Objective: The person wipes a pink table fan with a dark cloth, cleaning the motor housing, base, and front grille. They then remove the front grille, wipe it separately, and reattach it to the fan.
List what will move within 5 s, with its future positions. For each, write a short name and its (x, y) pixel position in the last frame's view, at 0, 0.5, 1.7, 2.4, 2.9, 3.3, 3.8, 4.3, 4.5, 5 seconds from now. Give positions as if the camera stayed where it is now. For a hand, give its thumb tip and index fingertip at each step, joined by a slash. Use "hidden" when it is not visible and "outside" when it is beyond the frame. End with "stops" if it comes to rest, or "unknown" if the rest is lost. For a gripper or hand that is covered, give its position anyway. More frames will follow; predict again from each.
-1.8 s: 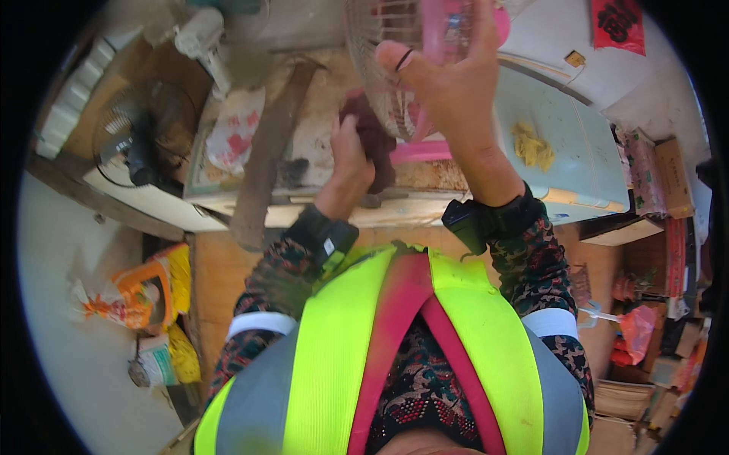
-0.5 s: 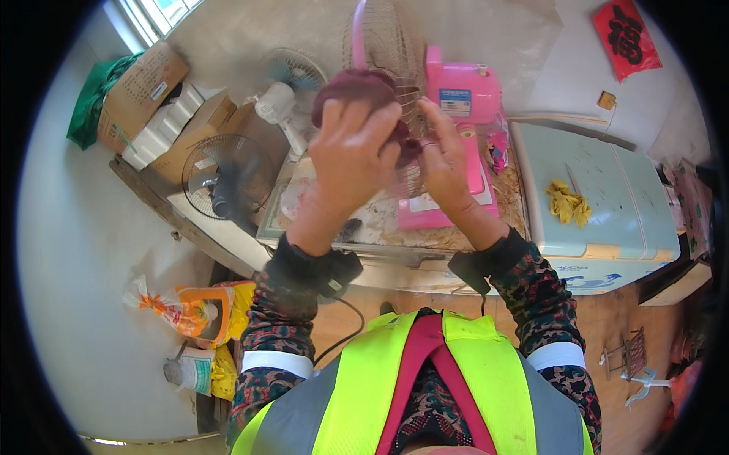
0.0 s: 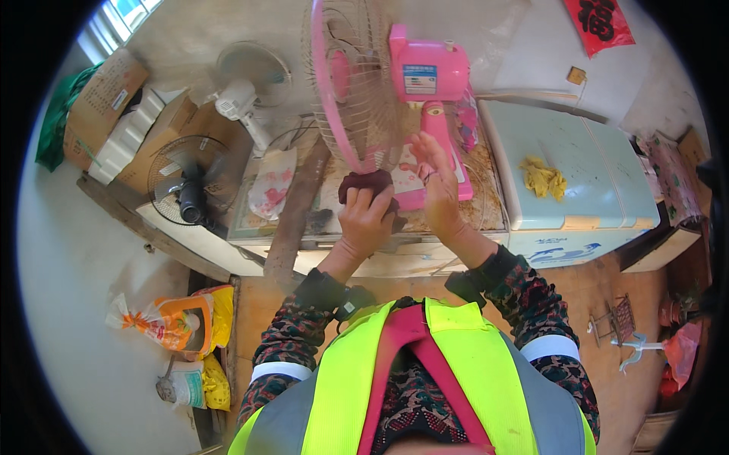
dark maroon cloth: (367, 188) (417, 226) (456, 162) (428, 126) (442, 172) (451, 189) (364, 229) (375, 236) (335, 233) (331, 190)
left hand: (385, 209)/(392, 186) (412, 198)/(414, 191) (378, 204)/(360, 181) (371, 189)/(365, 174) (368, 192)/(358, 168) (343, 213)/(331, 196) (343, 204)/(345, 196) (361, 225)/(370, 222) (321, 218)/(326, 212) (314, 195)/(309, 189)
right hand: (427, 169)/(422, 131) (415, 223)/(438, 190) (453, 125)/(456, 105) (437, 126)/(437, 106) (450, 148)/(451, 139) (439, 188)/(446, 184) (360, 202)/(357, 200) (448, 199)/(454, 195) (534, 182)/(554, 177) (548, 185)/(555, 179)

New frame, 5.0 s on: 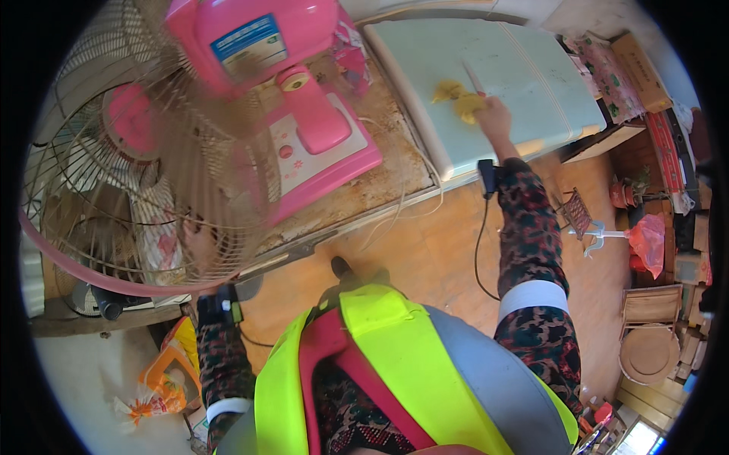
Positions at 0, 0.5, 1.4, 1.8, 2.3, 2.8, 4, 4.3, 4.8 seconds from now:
yellow rag: (460, 101) (426, 168) (360, 157) (355, 118) (359, 139) (361, 143) (367, 145) (365, 140) (380, 145)
left hand: (201, 230)/(194, 222) (290, 231)/(288, 209) (315, 234)/(311, 228) (299, 286)/(302, 282) (301, 270)/(304, 265) stops
right hand: (475, 111)/(482, 102) (439, 157)/(427, 135) (364, 167)/(349, 145) (353, 124)/(338, 110) (362, 158)/(350, 132) (364, 160)/(352, 132) (362, 145)/(361, 131) (363, 143)/(359, 127) (376, 140)/(370, 133)

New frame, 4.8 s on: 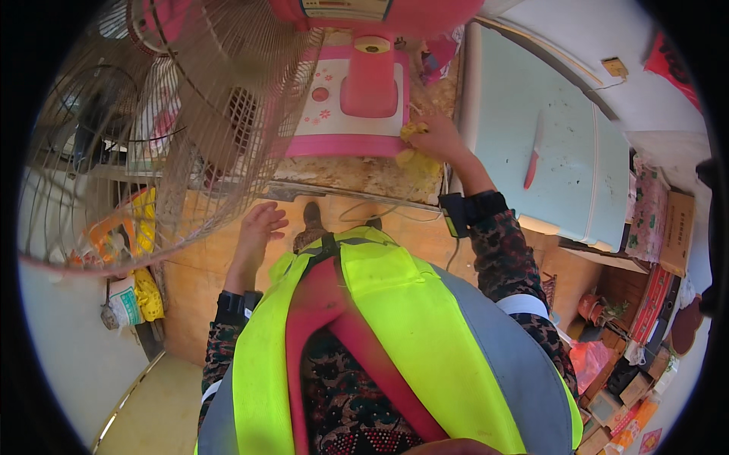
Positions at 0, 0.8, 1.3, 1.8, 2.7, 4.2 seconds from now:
yellow rag: (415, 141) (394, 88) (401, 97) (376, 118) (405, 93) hidden
left hand: (270, 209)/(275, 204) (261, 229)/(264, 225) (258, 223)/(262, 219) (283, 198)/(288, 194) (257, 228)/(262, 223) (299, 110)/(302, 96)
right hand: (413, 133)/(412, 122) (384, 71)/(383, 60) (373, 59)/(373, 54) (374, 136)/(380, 121) (384, 55)/(378, 50) (375, 137)/(387, 111)

